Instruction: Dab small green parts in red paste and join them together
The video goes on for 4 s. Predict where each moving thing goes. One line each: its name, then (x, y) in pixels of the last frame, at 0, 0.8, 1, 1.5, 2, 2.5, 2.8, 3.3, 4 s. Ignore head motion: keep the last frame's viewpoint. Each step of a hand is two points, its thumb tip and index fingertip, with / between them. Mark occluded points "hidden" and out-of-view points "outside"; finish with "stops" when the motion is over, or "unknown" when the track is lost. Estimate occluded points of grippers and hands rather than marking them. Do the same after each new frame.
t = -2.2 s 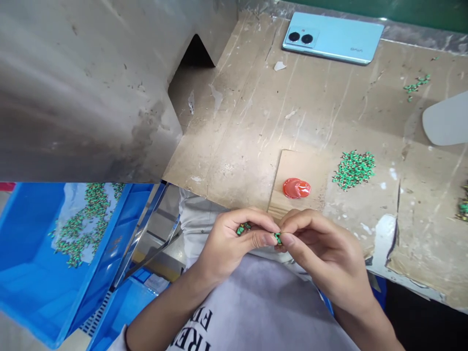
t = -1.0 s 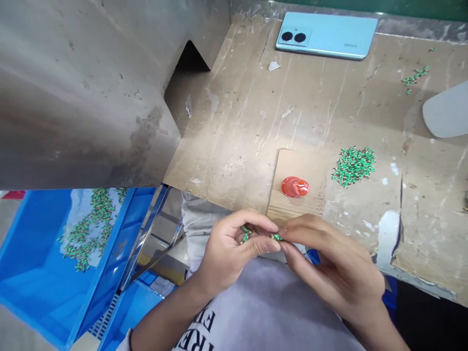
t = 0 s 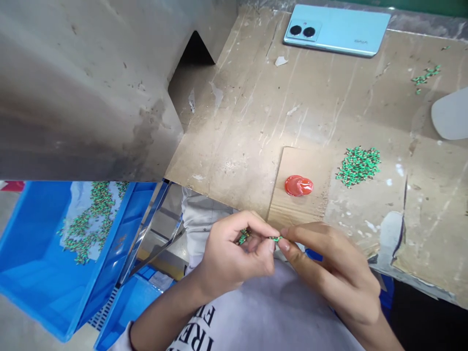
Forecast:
small green and brass part: (275, 239) (467, 200) outside hidden hidden hidden hidden hidden hidden
handful of green and brass parts: (243, 237) (240, 206) (242, 205) (250, 218) (255, 229) (255, 225) (262, 228) (263, 208) (255, 201)
small green pin part: hidden hidden hidden hidden (288, 227) (303, 210) (312, 200) (327, 183) (312, 182)
left hand: (272, 241)/(273, 245) (254, 214)/(255, 208) (251, 211)/(247, 192) (255, 201)/(262, 207) (286, 227)/(288, 231) (277, 229)/(280, 239) (281, 231)/(283, 242) (270, 208)/(280, 204) (276, 203)/(277, 199)
right hand: (288, 250)/(277, 241) (450, 213)/outside (444, 199)/(460, 195) (350, 188)/(347, 193) (300, 229)/(296, 231) (291, 229)/(282, 228) (291, 231)/(289, 234) (333, 188)/(332, 191) (321, 185)/(319, 189)

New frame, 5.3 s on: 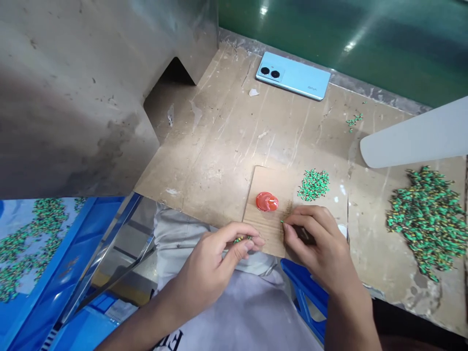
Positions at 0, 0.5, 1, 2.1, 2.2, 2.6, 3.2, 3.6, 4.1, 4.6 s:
handful of green and brass parts: (241, 239) (242, 243) (227, 253) (223, 254) (222, 254) (221, 257) (220, 262) (219, 265) (219, 263) (221, 254)
small green pin part: (283, 221) (292, 225) (263, 255) (258, 264) (257, 264) (254, 267) (255, 262) (254, 260) (251, 258) (256, 269)
left hand: (248, 239)/(260, 242) (257, 244)/(261, 248) (268, 266)/(260, 253) (266, 263)/(254, 268) (265, 263)/(254, 269) (259, 259)/(254, 271) (252, 267)/(258, 262) (246, 259)/(256, 263) (247, 262)/(255, 261) (264, 289)/(250, 271)
right hand: (288, 225)/(287, 228) (296, 228)/(296, 230) (266, 253)/(267, 261) (260, 270)/(255, 265) (259, 271)/(254, 266) (256, 273)/(253, 271) (266, 270)/(256, 275) (264, 266)/(257, 280) (262, 271)/(250, 277) (256, 273)/(257, 274)

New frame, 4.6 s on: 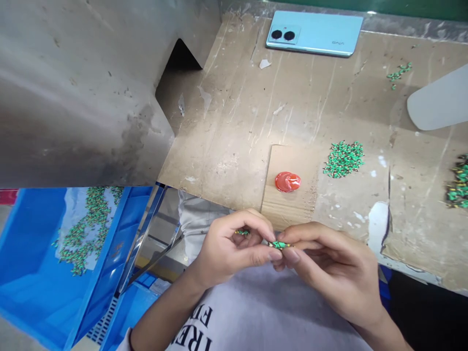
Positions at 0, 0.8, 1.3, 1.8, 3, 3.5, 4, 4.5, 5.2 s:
left hand: (289, 264)/(273, 247) (280, 255)/(269, 250) (273, 252)/(283, 251) (262, 255)/(266, 272) (263, 249)/(262, 276) (262, 250)/(253, 270) (277, 254)/(279, 273) (276, 248)/(279, 277) (276, 251)/(279, 268)
right hand: (280, 249)/(281, 249) (277, 253)/(274, 254) (298, 246)/(285, 257) unknown

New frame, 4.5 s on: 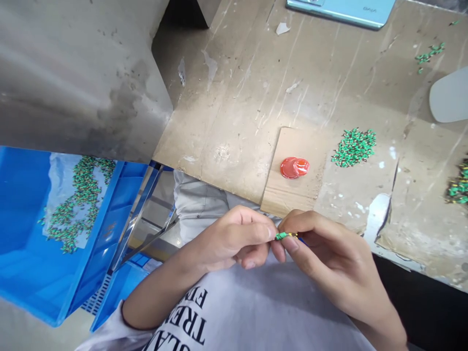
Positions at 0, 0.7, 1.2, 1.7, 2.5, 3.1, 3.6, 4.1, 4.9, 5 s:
handful of green and brass parts: hidden hidden hidden (242, 225) (244, 205) (261, 215) (263, 210) (261, 188) (261, 201) (260, 201)
left hand: (280, 232)/(280, 261) (278, 236)/(280, 251) (270, 246)/(274, 252) (255, 209)/(261, 200) (250, 196)/(259, 190) (290, 216)/(289, 224) (281, 209)/(285, 224) (263, 186)/(270, 179) (270, 198)/(264, 201) (271, 206)/(264, 202)
right hand: (281, 238)/(282, 252) (283, 238)/(283, 251) (288, 241)/(275, 250) outside (339, 166)/(334, 167) (294, 215)/(287, 218) (296, 209)/(290, 210) (320, 164)/(318, 171) (319, 165)/(320, 170) (316, 165)/(319, 171)

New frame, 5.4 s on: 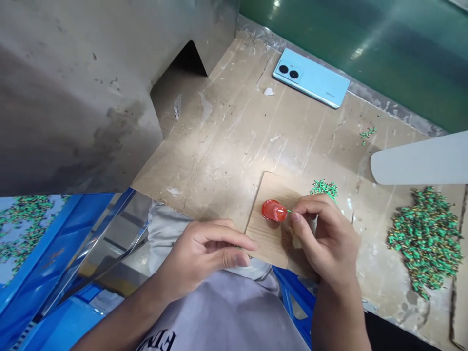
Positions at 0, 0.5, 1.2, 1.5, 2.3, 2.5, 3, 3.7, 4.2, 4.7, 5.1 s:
handful of green and brass parts: (242, 249) (243, 249) (243, 240) (247, 247) (260, 272) (262, 282) (261, 288) (257, 287) (255, 288) (253, 286) (253, 282)
small green pin part: (289, 211) (286, 211) (285, 211) (297, 222) (283, 273) (268, 275) (263, 287) (260, 287) (258, 288) (255, 286) (256, 282)
left hand: (257, 259)/(257, 252) (252, 257)/(250, 252) (245, 242)/(252, 234) (244, 252)/(263, 254) (264, 278)/(265, 272) (266, 288)/(270, 276) (268, 294)/(266, 291) (264, 288)/(259, 294) (249, 290)/(262, 292) (247, 281)/(257, 293) (247, 281)/(259, 286)
right hand: (292, 213)/(294, 220) (289, 212)/(290, 220) (288, 213)/(290, 219) (300, 225)/(301, 231) (286, 268)/(287, 278) (272, 274)/(274, 285) (266, 277)/(269, 293) (260, 292)/(255, 292) (270, 287)/(257, 302) (260, 286)/(257, 299) (268, 288)/(257, 308)

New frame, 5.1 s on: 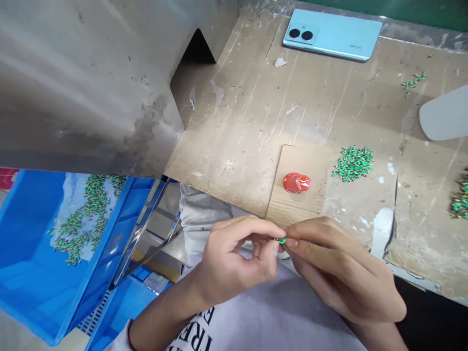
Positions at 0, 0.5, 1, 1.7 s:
left hand: (274, 242)/(286, 243) (272, 240)/(280, 241) (269, 236)/(283, 240) (267, 236)/(277, 237)
right hand: (296, 248)/(286, 259) (282, 245)/(281, 241) (279, 238)/(287, 242) (275, 236)/(285, 243)

